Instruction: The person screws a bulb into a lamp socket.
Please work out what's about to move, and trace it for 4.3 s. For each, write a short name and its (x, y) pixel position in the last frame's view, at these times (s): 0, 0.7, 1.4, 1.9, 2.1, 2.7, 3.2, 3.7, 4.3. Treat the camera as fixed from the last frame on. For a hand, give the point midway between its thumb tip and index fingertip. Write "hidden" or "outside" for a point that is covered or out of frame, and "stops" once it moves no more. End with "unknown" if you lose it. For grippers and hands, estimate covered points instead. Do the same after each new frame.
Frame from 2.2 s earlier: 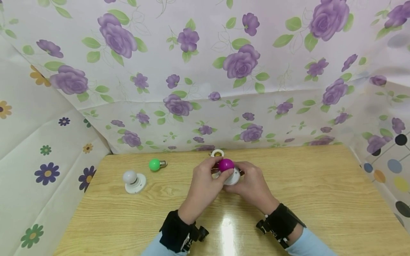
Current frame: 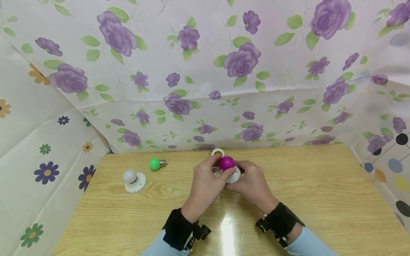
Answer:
magenta light bulb: (227, 164) (226, 166) (227, 168) (231, 163) (234, 161) (231, 163) (228, 167) (227, 172) (223, 171)
white lamp socket with wide round base: (232, 175) (231, 177) (232, 179) (233, 174) (234, 172) (232, 175) (230, 178) (227, 182) (224, 181)
left hand: (227, 162) (226, 164) (227, 166) (223, 160) (217, 160) (223, 171) (227, 175) (227, 180) (223, 177)
right hand: (223, 172) (222, 175) (223, 176) (227, 173) (229, 171) (227, 174) (224, 178) (222, 181) (221, 178)

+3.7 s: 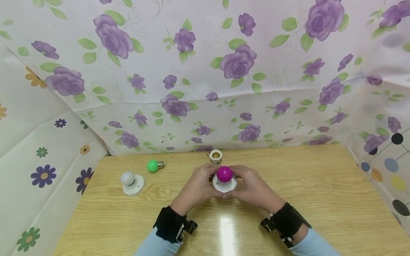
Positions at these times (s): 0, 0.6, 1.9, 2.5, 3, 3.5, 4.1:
magenta light bulb: (224, 174) (221, 172) (160, 175) (157, 178) stops
white lamp socket with wide round base: (225, 183) (221, 182) (166, 181) (163, 185) (163, 185) stops
left hand: (224, 181) (220, 178) (167, 180) (164, 184) (165, 186) (164, 187) (158, 176)
right hand: (220, 182) (219, 179) (228, 172) unknown

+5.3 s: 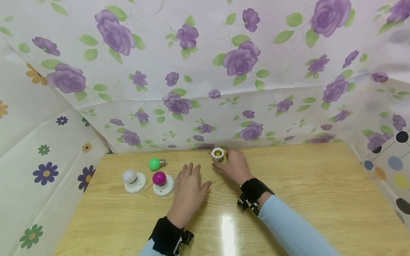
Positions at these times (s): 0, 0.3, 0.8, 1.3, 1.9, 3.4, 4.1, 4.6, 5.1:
small white plug-in lamp socket: (218, 154) (218, 154) (217, 153) (219, 155) (227, 164) (234, 169) stops
green light bulb: (156, 164) (156, 164) (156, 164) (156, 164) (156, 164) (156, 164) (162, 164) (162, 163) (163, 156)
left hand: (203, 173) (203, 173) (202, 174) (202, 174) (204, 174) (160, 151) (161, 158) (159, 162) (162, 156)
right hand: (215, 157) (212, 158) (213, 156) (215, 156) (223, 165) (229, 171) (230, 171) unknown

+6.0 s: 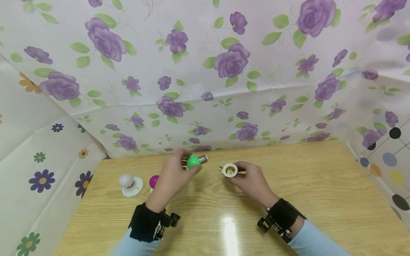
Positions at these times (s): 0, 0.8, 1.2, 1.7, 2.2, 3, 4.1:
green light bulb: (195, 162) (208, 165) (212, 165) (217, 165) (222, 167) stops
left hand: (194, 160) (209, 163) (212, 162) (217, 164) (222, 166) (225, 164) (224, 162)

